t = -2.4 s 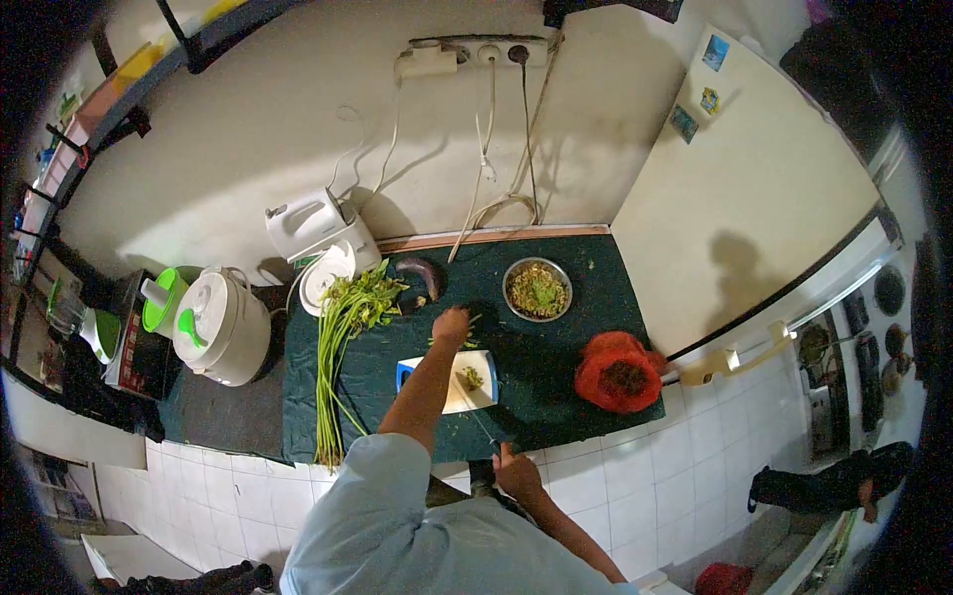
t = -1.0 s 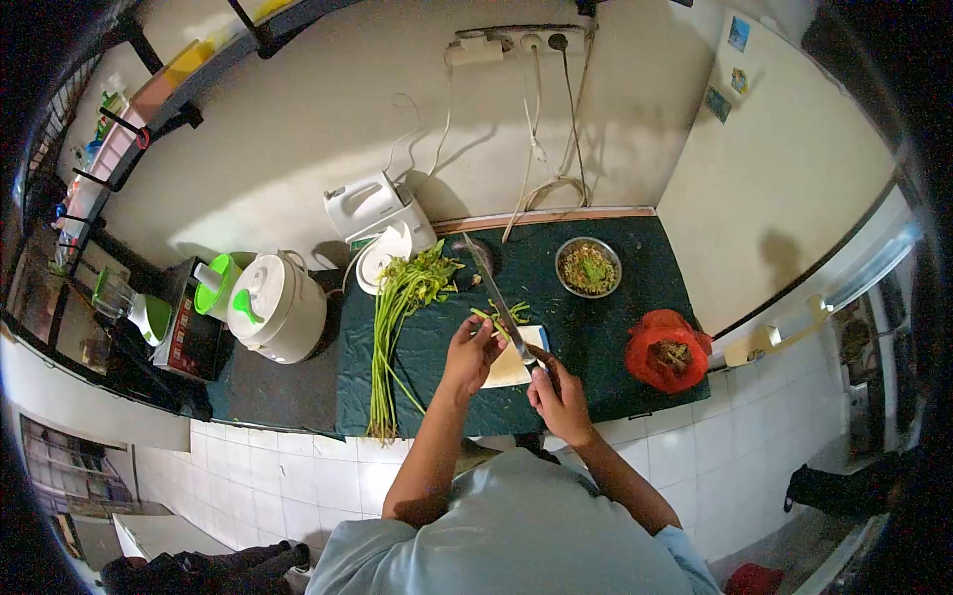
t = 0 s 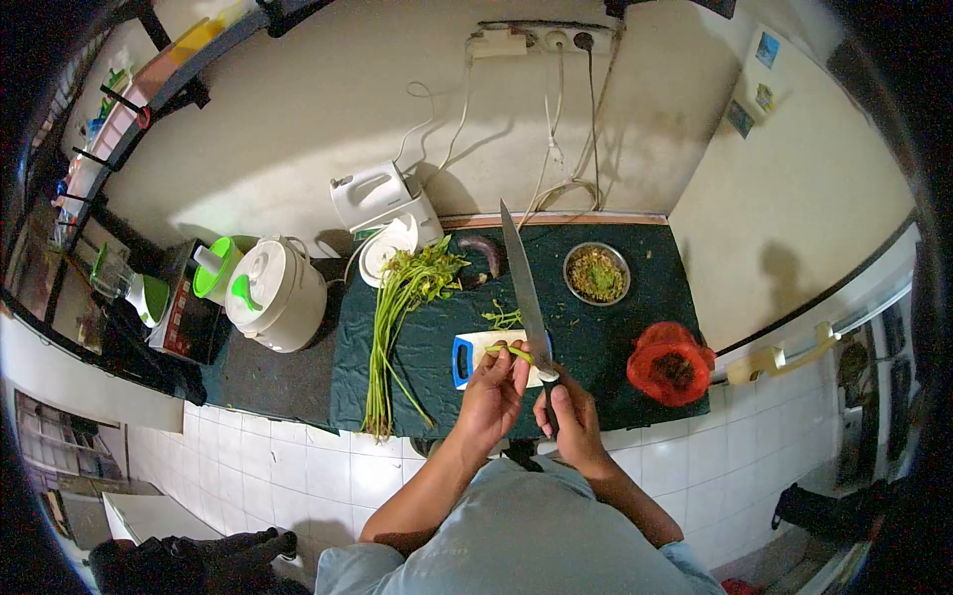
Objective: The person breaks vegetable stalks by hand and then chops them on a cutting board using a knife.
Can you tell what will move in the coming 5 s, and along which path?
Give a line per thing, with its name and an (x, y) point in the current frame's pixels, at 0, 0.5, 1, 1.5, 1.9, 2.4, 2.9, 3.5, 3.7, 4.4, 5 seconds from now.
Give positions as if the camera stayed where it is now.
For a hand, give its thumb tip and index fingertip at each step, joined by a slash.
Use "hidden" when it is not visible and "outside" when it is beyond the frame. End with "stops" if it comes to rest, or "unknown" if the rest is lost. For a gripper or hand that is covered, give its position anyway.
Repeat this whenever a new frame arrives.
large kitchen knife with black handle: (529, 312) (544, 319) (532, 319) (542, 316) (543, 316) (548, 320) (541, 340) (534, 333) (533, 327) (538, 313) (527, 301)
short green vegetable stalk: (515, 353) (518, 359) (513, 356) (519, 354) (523, 352) (529, 361) (537, 381) (539, 384) (540, 378) (549, 372) (539, 378)
left hand: (501, 352)/(508, 343) (508, 361)/(517, 349) (511, 361)/(515, 350) (525, 365)/(526, 348) (529, 361)/(526, 342) (538, 373)/(535, 346) (529, 378)/(540, 371) (525, 365)/(527, 339) (526, 362)/(527, 336) (534, 355)/(534, 324) (532, 358)/(539, 328)
right hand: (558, 385)/(537, 365) (568, 406)/(545, 379) (559, 413)/(534, 387) (561, 419)/(537, 399) (564, 420)/(553, 376) (568, 424)/(560, 380) (565, 433)/(555, 393) (562, 430)/(551, 388) (562, 427)/(554, 382) (564, 405)/(556, 365) (547, 391)/(547, 353)

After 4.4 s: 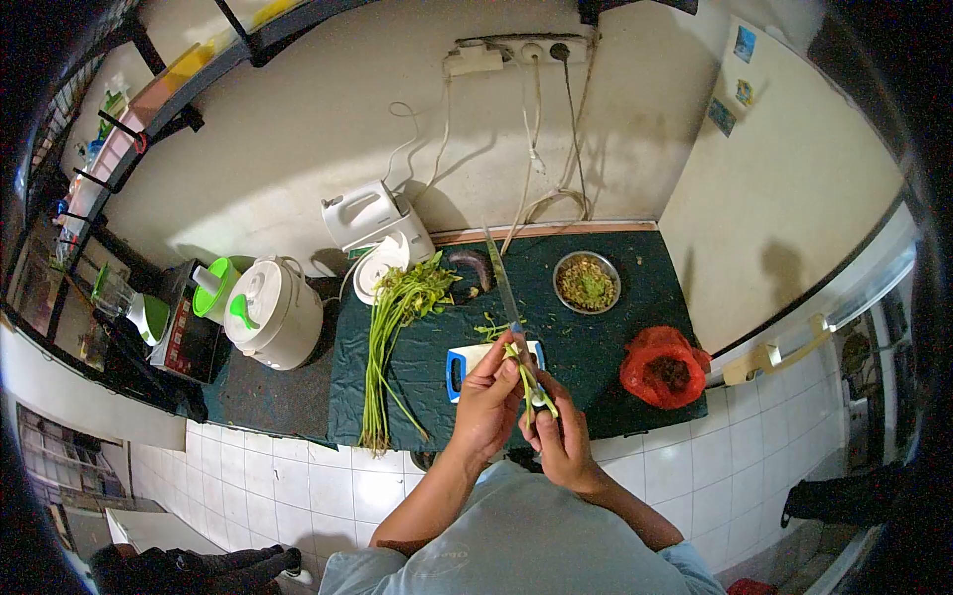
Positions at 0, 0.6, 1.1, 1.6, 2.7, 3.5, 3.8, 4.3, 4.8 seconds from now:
large kitchen knife with black handle: (514, 321) (503, 311) (479, 309) (525, 303) (543, 283) (491, 333) (450, 361) (459, 348) (465, 344)
short green vegetable stalk: (529, 379) (519, 385) (499, 371) (497, 375) (493, 348) (478, 359) (475, 346) (497, 330) (512, 337)
split green stalk strip: hidden hidden hidden (548, 318) (526, 327) stops
left hand: (513, 363)/(514, 333) (511, 366)/(519, 337) (489, 359)/(494, 337) (470, 356)/(471, 341) (467, 340)/(466, 328) (475, 390)/(482, 388) (473, 376)/(479, 369) (489, 359)/(491, 352) (494, 372)/(502, 357)
right hand: (542, 410)/(535, 372) (526, 398)/(526, 361) (503, 383)/(501, 353) (542, 326)/(533, 343) (525, 357)/(533, 342) (498, 406)/(506, 392) (484, 429)/(499, 384) (494, 416)/(512, 369) (497, 413)/(518, 369)

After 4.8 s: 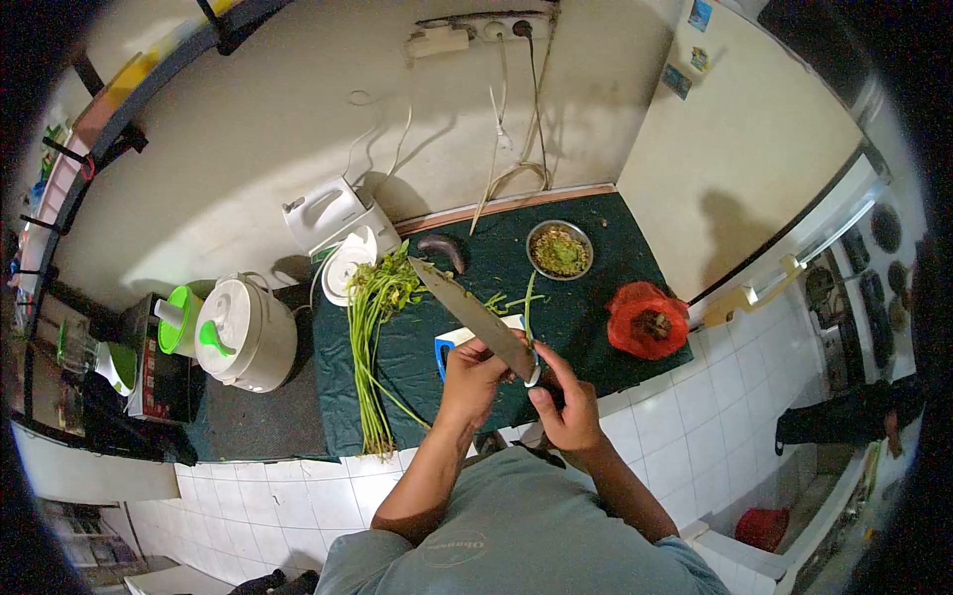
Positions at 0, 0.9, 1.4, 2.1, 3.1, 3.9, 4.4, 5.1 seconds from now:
large kitchen knife with black handle: (485, 327) (474, 337) (463, 362) (491, 357) (496, 351) (475, 357) (467, 361) (474, 350)
short green vegetable stalk: (527, 312) (504, 317) (510, 339) (537, 332) (548, 354) (539, 375) stops
left hand: (517, 351)/(520, 335) (508, 363)/(515, 355) (497, 369)/(503, 360) (522, 380)/(529, 357) (534, 380)/(533, 356) (519, 383)/(519, 359) stops
right hand: (531, 390)/(543, 342) (523, 404)/(536, 360) (524, 420)/(532, 367) (548, 413)/(555, 362) (551, 408)/(561, 357) (537, 414)/(546, 364) (529, 417)/(539, 364) (534, 408)/(542, 361)

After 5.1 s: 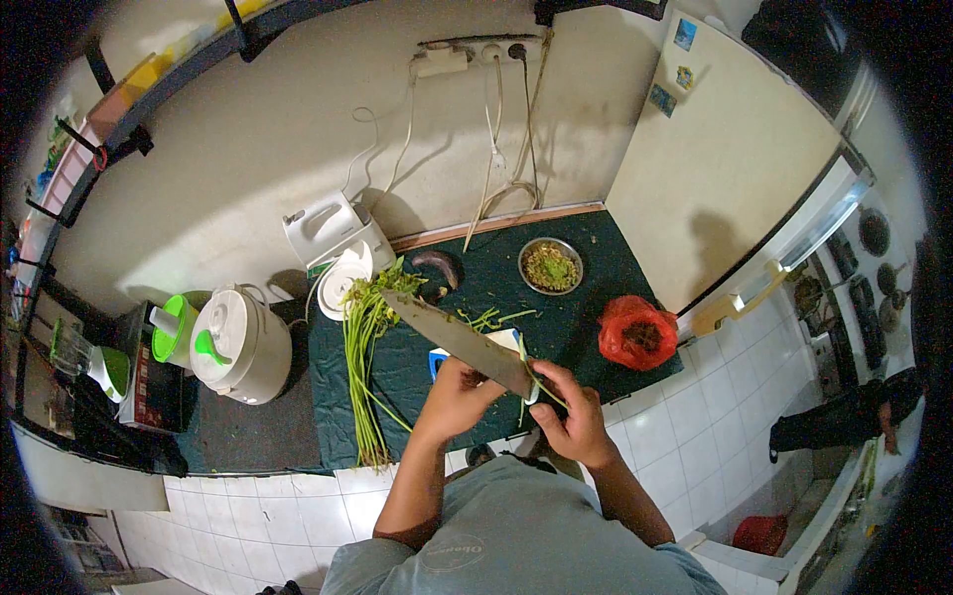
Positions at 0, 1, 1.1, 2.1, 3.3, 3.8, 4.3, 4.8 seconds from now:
large kitchen knife with black handle: (474, 351) (468, 342) (469, 342) (460, 340) (602, 366) (541, 333) (475, 344) (503, 351)
short green vegetable stalk: (536, 381) (548, 381) (548, 381) (459, 377) (465, 357) hidden hidden hidden
split green stalk strip: (518, 314) (518, 314) (518, 314) (518, 314) (524, 304) (512, 294) (486, 313) (527, 332)
left hand: (512, 378)/(514, 361) (503, 361)/(508, 343) (505, 362)/(510, 343) (452, 360)/(470, 372) (505, 312)/(504, 311) (511, 326)/(507, 321) (490, 355)/(483, 339) (514, 366)/(510, 354)
right hand: (531, 405)/(538, 360) (527, 397)/(532, 349) (527, 394)/(533, 347) (482, 356)/(470, 381) (617, 388)/(602, 403) (566, 365)/(565, 359) (516, 386)/(515, 356) (543, 405)/(544, 371)

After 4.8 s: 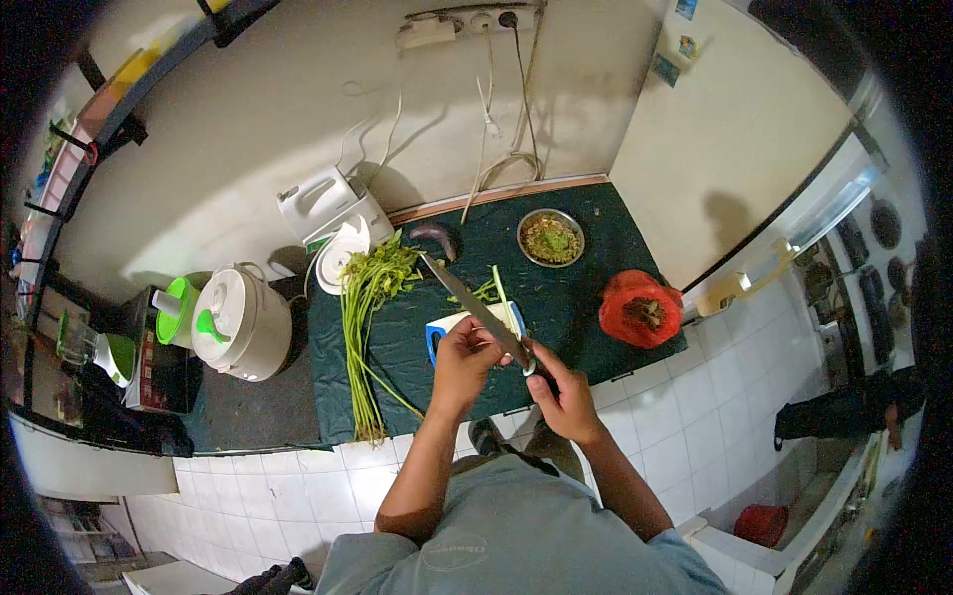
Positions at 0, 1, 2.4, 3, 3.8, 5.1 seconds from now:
large kitchen knife with black handle: (488, 323) (470, 329) (472, 329) (478, 328) (475, 325) (479, 319)
split green stalk strip: (503, 300) (508, 320) (502, 327) (512, 337) (521, 375) (493, 343)
left hand: (500, 338)/(497, 325) (498, 351)/(503, 342) (500, 346)/(510, 343) (506, 351)/(511, 342) (512, 360)/(517, 357) (475, 327)/(478, 332)
right hand: (530, 380)/(532, 344) (515, 392)/(521, 354) (517, 387)/(525, 345) (525, 388)/(529, 347) (525, 389)/(533, 350) (497, 346)/(496, 322)

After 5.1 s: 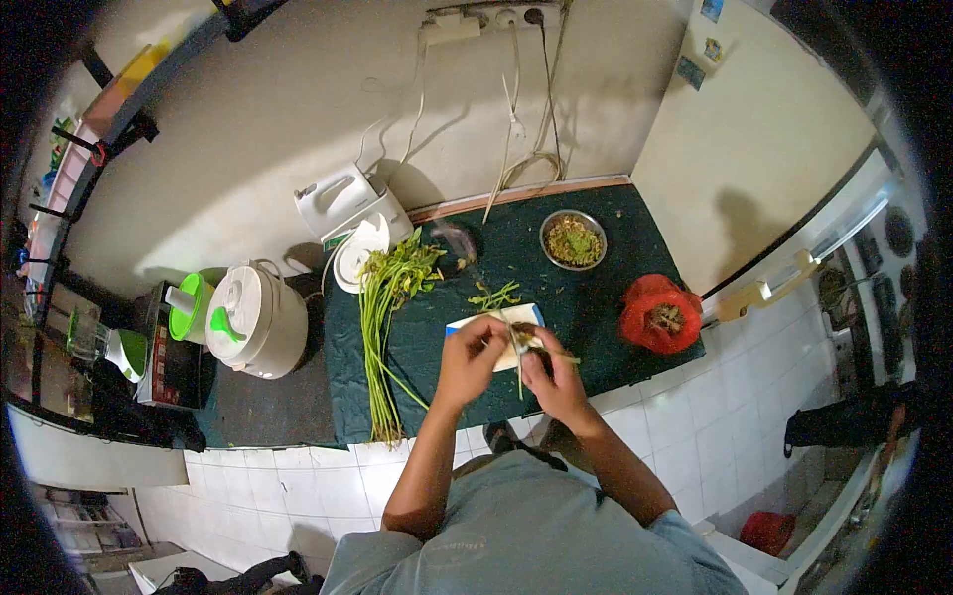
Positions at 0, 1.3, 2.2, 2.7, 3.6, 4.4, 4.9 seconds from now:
large kitchen knife with black handle: (506, 327) (529, 372) (530, 376) (535, 358) (531, 347) (527, 344) (529, 352)
short green vegetable stalk: hidden (496, 343) (478, 332) stops
split green stalk strip: (524, 357) (485, 333) (473, 328) stops
left hand: (502, 337)/(505, 341) (481, 329)/(481, 332) (494, 340)/(485, 332) (496, 339)/(495, 332) (489, 361)/(497, 351) (489, 356)/(498, 347) (489, 345)/(497, 338)
right hand: (524, 356)/(523, 331) (534, 408)/(543, 416) (535, 403)/(542, 413) (540, 389)/(550, 395) (537, 382)/(547, 387) (529, 371)/(540, 379) (534, 386)/(548, 391)

